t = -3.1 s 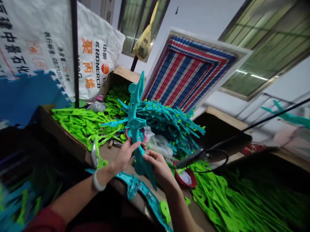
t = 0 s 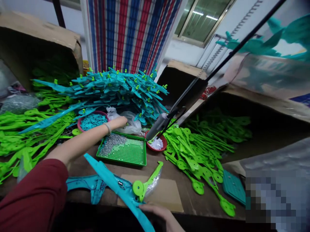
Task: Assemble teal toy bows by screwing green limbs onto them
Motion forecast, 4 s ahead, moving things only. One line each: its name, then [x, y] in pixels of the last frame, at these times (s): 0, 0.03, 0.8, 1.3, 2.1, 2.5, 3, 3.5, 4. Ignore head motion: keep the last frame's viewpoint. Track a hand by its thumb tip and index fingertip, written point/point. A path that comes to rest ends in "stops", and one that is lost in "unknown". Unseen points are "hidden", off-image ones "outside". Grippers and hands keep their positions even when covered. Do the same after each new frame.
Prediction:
teal bow cover shell: [121, 190] [121, 189] [141, 178] [143, 190] [149, 188] [152, 190] [141, 194] [136, 198] [134, 201]
left hand: [132, 123]/[131, 120] [132, 122]/[130, 119] [103, 132]/[104, 132] [103, 152]/[105, 154] [113, 154]/[119, 152] [121, 150]/[123, 149] [111, 143]/[110, 143] [106, 146]/[104, 147] [97, 150]/[92, 153]
right hand: outside/[142, 205] outside/[142, 205] [145, 185]/[140, 178] [147, 200]/[140, 188] [152, 198]/[145, 186] [155, 199]/[148, 190] [144, 205]/[140, 185] [140, 207]/[138, 187] [139, 212]/[137, 187]

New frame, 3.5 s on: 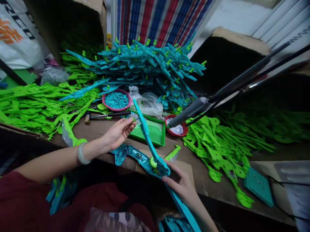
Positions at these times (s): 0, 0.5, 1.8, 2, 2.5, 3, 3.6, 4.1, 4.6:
teal bow cover shell: [161, 166] [158, 168] [135, 168] [123, 166] [97, 168] [119, 156] [132, 152] stops
left hand: [132, 120]/[130, 120] [125, 122]/[120, 123] [93, 135]/[96, 135] [86, 161]/[85, 152] [69, 160]/[68, 154] [69, 142]/[73, 137] [115, 162]/[121, 149] [135, 164]/[142, 150] [133, 167]/[142, 153]
right hand: [161, 175]/[158, 160] [161, 178]/[157, 160] [147, 175]/[142, 158] [140, 167]/[131, 153] [129, 158]/[117, 149] [136, 155]/[126, 146] [164, 159]/[165, 155] [170, 183]/[169, 170] [164, 184]/[168, 176]

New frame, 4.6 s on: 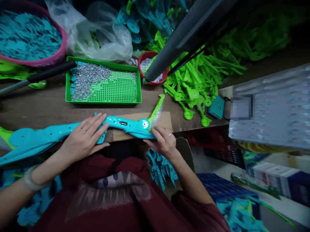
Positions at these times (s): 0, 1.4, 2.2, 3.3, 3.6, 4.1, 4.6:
teal bow cover shell: [99, 126] [113, 128] [114, 127] [98, 129] [99, 131] [98, 126] [100, 127]
gray electric screwdriver: [186, 35] [186, 35] [186, 35] [186, 35] outside [134, 46] [123, 40]
left hand: [107, 141]/[112, 124] [126, 140]/[138, 140] [128, 141]/[137, 140] [106, 150]/[110, 139] [100, 143]/[107, 134] [102, 143]/[110, 132] [105, 144]/[110, 134]
right hand: [146, 140]/[148, 132] [157, 155]/[143, 151] [145, 140]/[142, 134] [138, 64]/[138, 29] [88, 14]/outside [90, 60]/[86, 51] [77, 62]/[88, 54]

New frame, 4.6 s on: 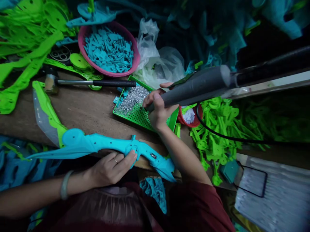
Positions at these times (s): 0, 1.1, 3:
gray electric screwdriver: [194, 89] [231, 127] [243, 203]
right hand: [154, 93]/[162, 88] [163, 121]/[168, 108] [172, 178]/[160, 162]

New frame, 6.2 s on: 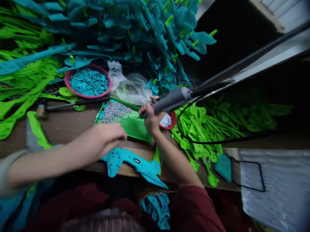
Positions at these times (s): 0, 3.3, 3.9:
teal bow cover shell: [114, 159] [118, 158] [105, 164]
gray electric screwdriver: [167, 103] [171, 173] [189, 104]
left hand: [121, 137]/[123, 141] [132, 161]/[131, 163] [143, 183]/[150, 177]
right hand: [148, 104]/[152, 98] [134, 167]/[137, 155] [167, 107]/[173, 99]

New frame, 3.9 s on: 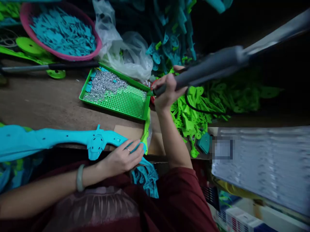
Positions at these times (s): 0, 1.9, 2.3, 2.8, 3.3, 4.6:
gray electric screwdriver: [201, 71] [171, 165] [172, 65] [174, 66] [173, 65] [195, 138]
right hand: [173, 75]/[180, 65] [134, 159]/[130, 145] [151, 66]/[152, 62] [149, 69]/[152, 67] [150, 69]/[150, 66] [169, 141]/[159, 122]

